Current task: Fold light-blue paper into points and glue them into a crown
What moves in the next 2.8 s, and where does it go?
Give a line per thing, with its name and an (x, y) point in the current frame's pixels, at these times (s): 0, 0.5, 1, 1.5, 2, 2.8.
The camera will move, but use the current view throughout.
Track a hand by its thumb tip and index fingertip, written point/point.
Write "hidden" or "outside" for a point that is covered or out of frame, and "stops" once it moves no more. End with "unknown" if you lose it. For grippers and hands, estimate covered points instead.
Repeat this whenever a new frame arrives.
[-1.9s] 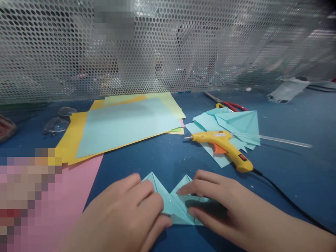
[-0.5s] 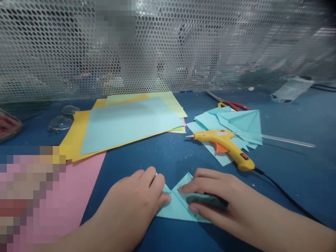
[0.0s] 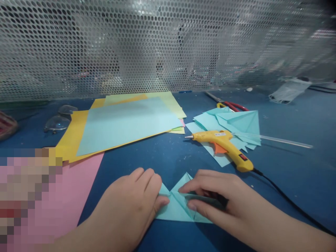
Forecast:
light-blue folded paper crown section: (174, 202) (174, 202) (173, 199) (173, 193) (173, 192) (170, 202)
left hand: (160, 192)/(155, 201) (160, 189)/(156, 200) (168, 200)/(154, 210) (166, 202)/(159, 206) (166, 210)/(172, 205) (158, 217)/(166, 221)
right hand: (191, 200)/(182, 205) (190, 206)/(179, 204) (185, 212)/(185, 227) (188, 212)/(174, 189) (186, 212)/(177, 208) (195, 216)/(182, 225)

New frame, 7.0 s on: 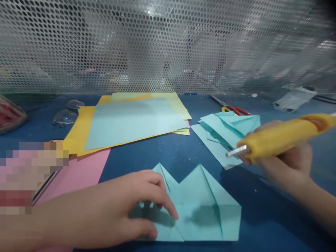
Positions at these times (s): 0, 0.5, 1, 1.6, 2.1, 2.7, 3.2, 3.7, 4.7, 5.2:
light-blue folded paper crown section: (180, 208) (178, 199) (176, 196) stops
yellow hot glue gun: (286, 138) (237, 211) (232, 204) (234, 206) (234, 205) (224, 189) (225, 189) (232, 196) (259, 143) (241, 129)
left hand: (150, 235)/(176, 227) (156, 226)/(180, 197) (155, 217)/(177, 191) (152, 217)/(176, 190) (158, 214)/(174, 183) (154, 218)/(175, 182) (155, 217)/(175, 182) (156, 213)/(168, 178) (153, 214)/(171, 185) (139, 218)/(167, 204)
right hand: (247, 153)/(255, 148) (220, 204)/(229, 196) (213, 187)/(227, 193) (219, 186)/(225, 193) (221, 187)/(228, 194) (215, 183)/(228, 186) (216, 182)/(229, 187) (224, 181)/(231, 188) (232, 156)/(249, 162) (228, 137)/(250, 158)

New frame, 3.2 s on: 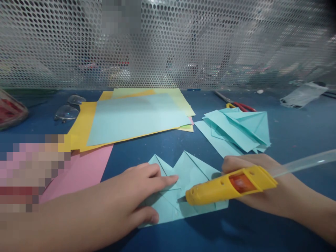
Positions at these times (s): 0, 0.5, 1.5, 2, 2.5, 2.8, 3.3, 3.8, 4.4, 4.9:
yellow hot glue gun: (232, 186) (240, 193) (269, 139) (249, 124) (238, 189) (231, 194) (233, 198) (231, 199) (242, 201) (243, 198)
left hand: (159, 213)/(179, 179) (160, 210)/(171, 175) (157, 210)/(175, 181) (143, 214)/(171, 200) unknown
right hand: (222, 178)/(236, 184) (231, 178)/(238, 185) (240, 152)/(257, 158) (234, 132)/(257, 155) (231, 188)/(245, 197) (224, 189)/(241, 194) (221, 195)/(243, 196) (222, 196)/(242, 197) (228, 198)/(251, 196) (226, 197)/(249, 195)

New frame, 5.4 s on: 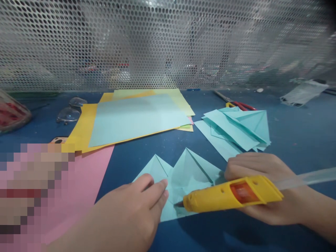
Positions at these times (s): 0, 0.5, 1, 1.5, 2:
yellow hot glue gun: (233, 195) (249, 200) (242, 182) (221, 165) (219, 171)
left hand: (157, 210)/(167, 201) (156, 208)/(169, 197) (163, 221)/(169, 196) stops
right hand: (222, 197)/(242, 192) (233, 190)/(246, 190) (231, 181)/(249, 182) (218, 174)/(240, 177) (219, 180)/(237, 184)

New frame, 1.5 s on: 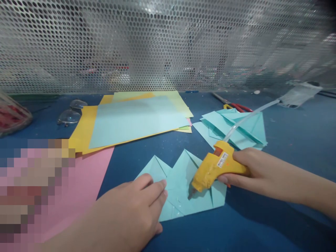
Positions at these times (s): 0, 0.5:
right hand: (215, 174)/(237, 177) (216, 179)/(234, 184)

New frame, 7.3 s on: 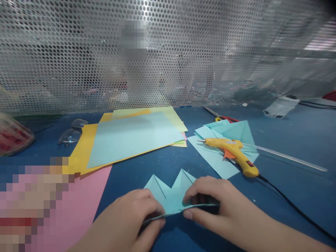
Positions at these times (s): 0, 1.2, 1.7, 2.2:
right hand: (186, 212)/(186, 210) (185, 194)/(194, 188) (185, 196)/(194, 188) (185, 193)/(197, 189)

